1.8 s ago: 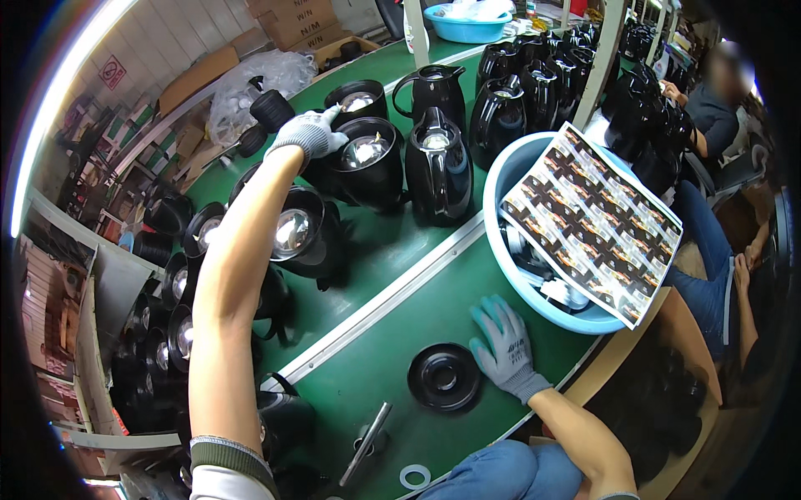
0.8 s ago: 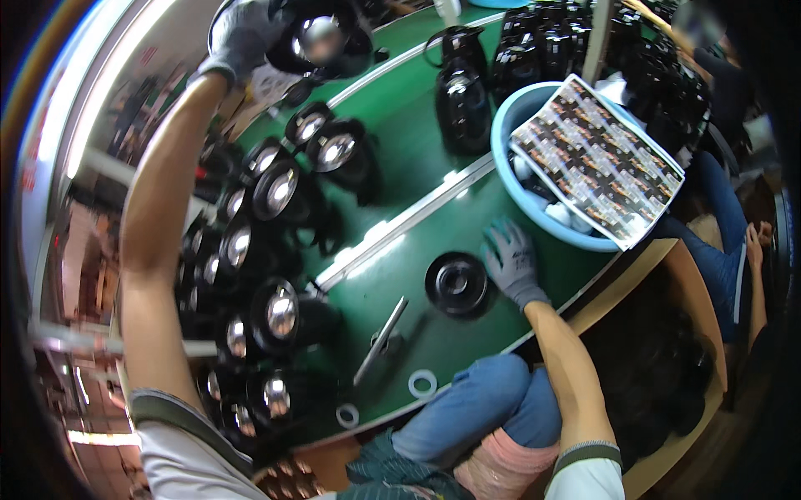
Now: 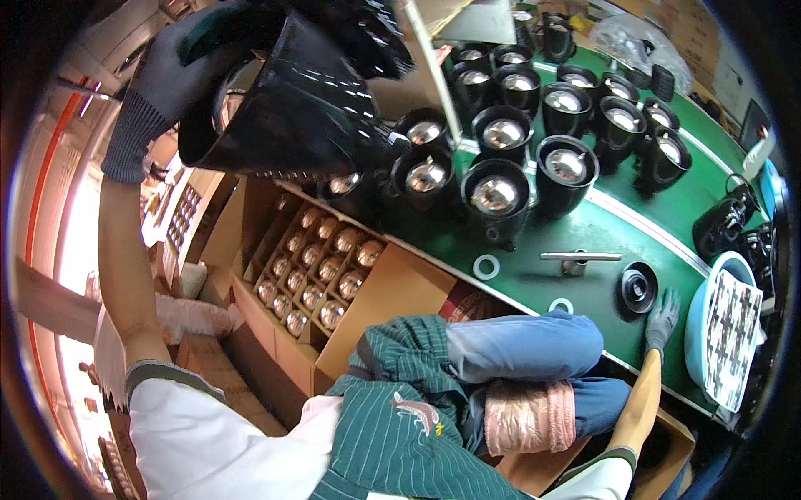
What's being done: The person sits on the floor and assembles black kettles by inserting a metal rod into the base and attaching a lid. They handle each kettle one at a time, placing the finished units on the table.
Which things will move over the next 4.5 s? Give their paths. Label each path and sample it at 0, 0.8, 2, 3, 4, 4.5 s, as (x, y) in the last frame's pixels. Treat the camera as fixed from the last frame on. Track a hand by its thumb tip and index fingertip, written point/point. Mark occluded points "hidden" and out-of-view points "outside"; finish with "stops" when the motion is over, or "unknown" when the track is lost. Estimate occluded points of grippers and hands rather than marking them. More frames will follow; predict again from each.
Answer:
pair of black kettle bodies: (300, 94) (300, 224) (319, 245) stops
black kettle with silver liner: (663, 161) (663, 161) (663, 161) (678, 259) (536, 369) (533, 387)
left hand: (227, 51)/(237, 19) (270, 235)/(267, 223) (315, 165)/(313, 140) (659, 262)/(679, 265) (553, 356)/(580, 340) (576, 383)/(615, 387)
right hand: (662, 301)/(672, 290) (651, 338)/(663, 328) (637, 337)/(650, 335) (648, 310)/(686, 293) (520, 435)/(544, 420) (523, 420)/(547, 402)

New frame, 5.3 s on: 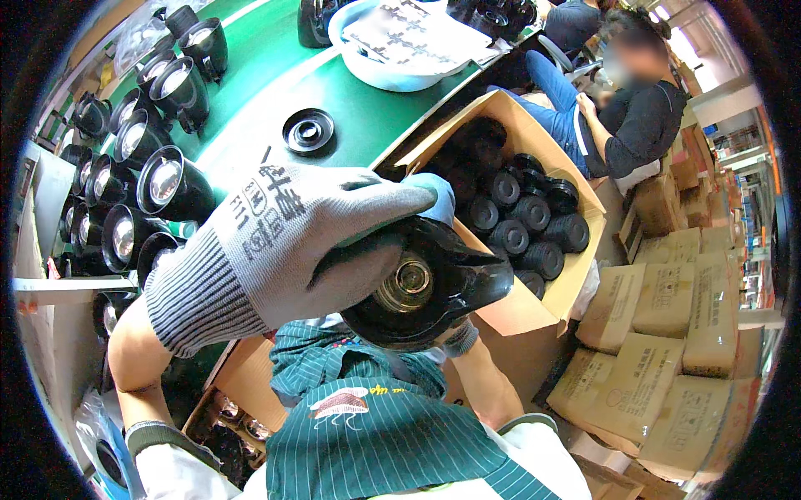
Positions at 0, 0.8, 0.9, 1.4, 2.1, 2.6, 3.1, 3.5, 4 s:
black kettle with silver liner: (419, 285) (361, 266) (362, 256) (281, 285) (297, 244) (325, 253) (321, 236) (323, 253) (326, 260)
round black base cap: (309, 131) (309, 131) (309, 131) (309, 131) (329, 161) (378, 235) (402, 215) (401, 241) (404, 259)
left hand: (370, 260)/(419, 201) (340, 227)/(357, 194) (330, 209)/(339, 193) (275, 257)/(290, 245) (293, 266)/(298, 243) (322, 277)/(329, 242) (277, 238)/(268, 206) (253, 231)/(278, 223) (264, 243)/(268, 224)
right hand: (421, 276)/(404, 249) (422, 260)/(416, 241) (423, 258)/(419, 240) (345, 134)/(350, 146) (338, 183)/(353, 136) (399, 305)/(417, 246) (416, 230)/(413, 188) (391, 305)/(402, 180) (383, 311)/(402, 195)

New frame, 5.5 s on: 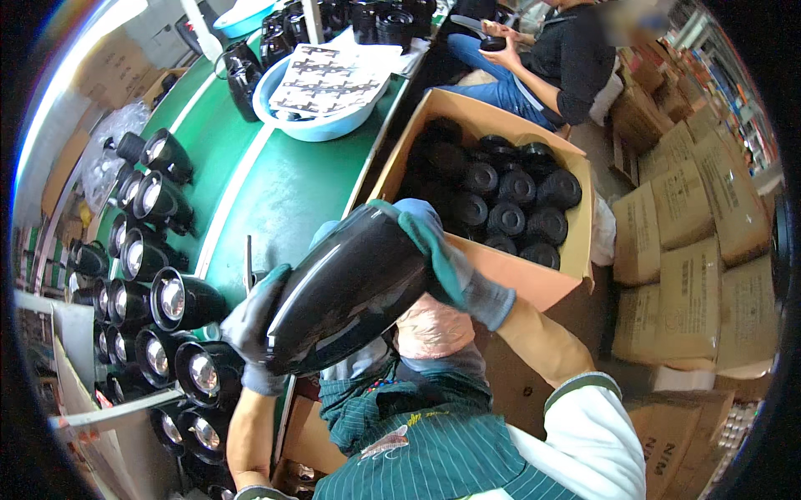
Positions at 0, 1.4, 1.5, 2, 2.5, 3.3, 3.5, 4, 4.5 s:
black kettle with silver liner: (349, 290) (395, 360) (395, 360) (395, 360) (395, 360) (389, 349) (388, 331) (269, 198) (222, 123)
round black base cap: (408, 237) (384, 345) (384, 345) (384, 345) (384, 345) (381, 329) (385, 312) (317, 160) hidden
metal T-handle wrench: (250, 269) (367, 300) (367, 314) (353, 318) (360, 311) (256, 268) (258, 268) (255, 263) (251, 257)
left hand: (296, 301)/(277, 271) (396, 322)/(342, 279) (392, 323)/(335, 275) (344, 277)/(353, 248) (401, 256)/(411, 253) (270, 272)/(252, 267) (270, 278)/(247, 272) (263, 239)/(233, 214) (207, 117)/(194, 115)
right hand: (414, 236)/(395, 201) (354, 260)/(335, 264) (374, 258)/(350, 262) (431, 338)/(427, 343) (394, 414)/(403, 400) (392, 372)/(378, 305) (394, 359)/(382, 287) (348, 170)/(314, 189) (327, 185)/(301, 210)

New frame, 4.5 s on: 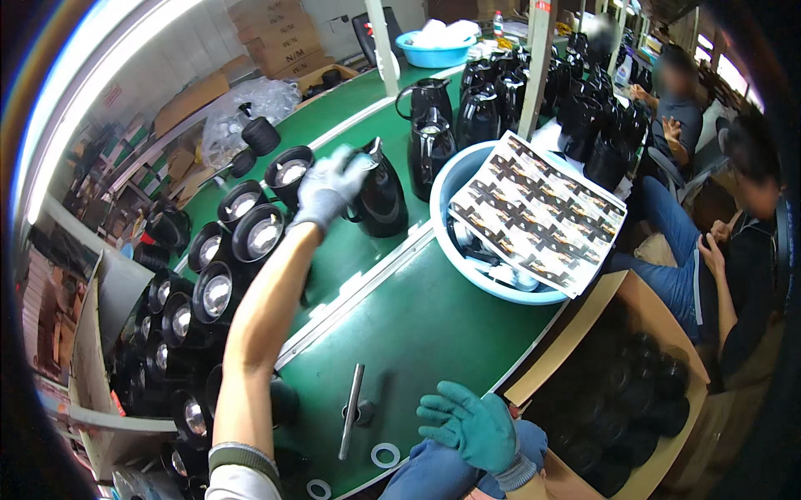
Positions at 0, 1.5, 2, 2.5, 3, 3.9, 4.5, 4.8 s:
black kettle with silver liner: (292, 175) (482, 438) (425, 437) (340, 419) (377, 445) (429, 471) (434, 454) (424, 461)
left hand: (361, 175)/(343, 160) outside outside (391, 465)/(395, 442) (411, 476)/(415, 455) outside/(445, 494) (380, 474)/(391, 455) (376, 482)/(396, 473)
right hand: (487, 389)/(439, 388) outside outside (583, 395)/(588, 383) (584, 348)/(611, 329) outside outside/(545, 496) outside

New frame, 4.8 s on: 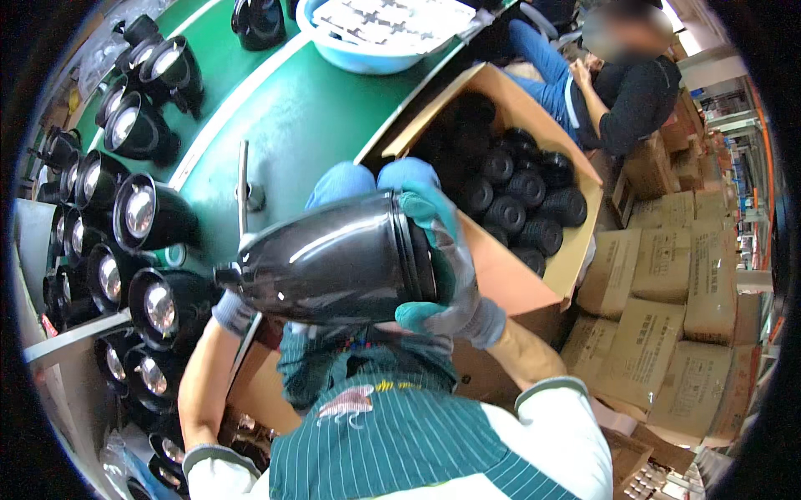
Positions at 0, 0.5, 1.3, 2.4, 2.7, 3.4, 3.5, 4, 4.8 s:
metal T-handle wrench: (245, 195) (245, 195) (245, 195) (245, 195) (245, 195) (245, 195) (245, 195) (300, 176) (372, 289)
black kettle with silver liner: (332, 260) (345, 265) (325, 246) (330, 262) (334, 259) (406, 277) (389, 295) (365, 323) (365, 323)
round black base cap: (422, 254) (426, 245) (408, 231) (417, 248) (429, 246) (421, 242) (394, 274) (369, 305) (369, 305)
left hand: (282, 258)/(300, 246) (293, 267)/(294, 234) (270, 237)/(275, 220) (295, 248)/(290, 218) (288, 247)/(285, 223) (335, 311)/(351, 292) (299, 278)/(303, 256) (298, 209)/(294, 176) (355, 256)/(350, 226)
right hand: (392, 323)/(407, 207) (417, 245)/(405, 199) (414, 266)/(427, 183) (415, 269)/(417, 212) (422, 284)/(429, 217) (417, 269)/(405, 212) (380, 311)/(378, 249) (463, 242)/(436, 211) (443, 240)/(408, 260)

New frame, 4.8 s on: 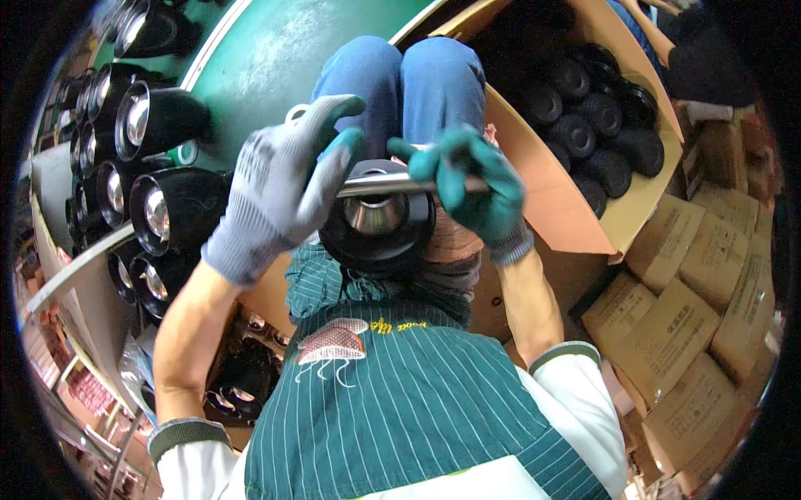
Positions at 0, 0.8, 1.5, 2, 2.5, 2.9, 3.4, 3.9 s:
metal T-handle wrench: (378, 191) (381, 186) (364, 146) (376, 186) (395, 125) (364, 143) (382, 168) (386, 186)
left hand: (352, 144)/(358, 105) (464, 124)/(457, 126) (491, 108)/(510, 93) (406, 168)/(366, 157) (403, 180)/(358, 149) (388, 210)/(353, 136) (377, 225)/(391, 145) (352, 224)/(410, 153)
right hand: (490, 138)/(436, 157) (382, 340)/(418, 314) (346, 344)/(353, 309) (586, 199)/(506, 128) (499, 158)/(447, 117) (388, 88)/(359, 89) (435, 131)/(432, 111) (462, 186)/(443, 161)

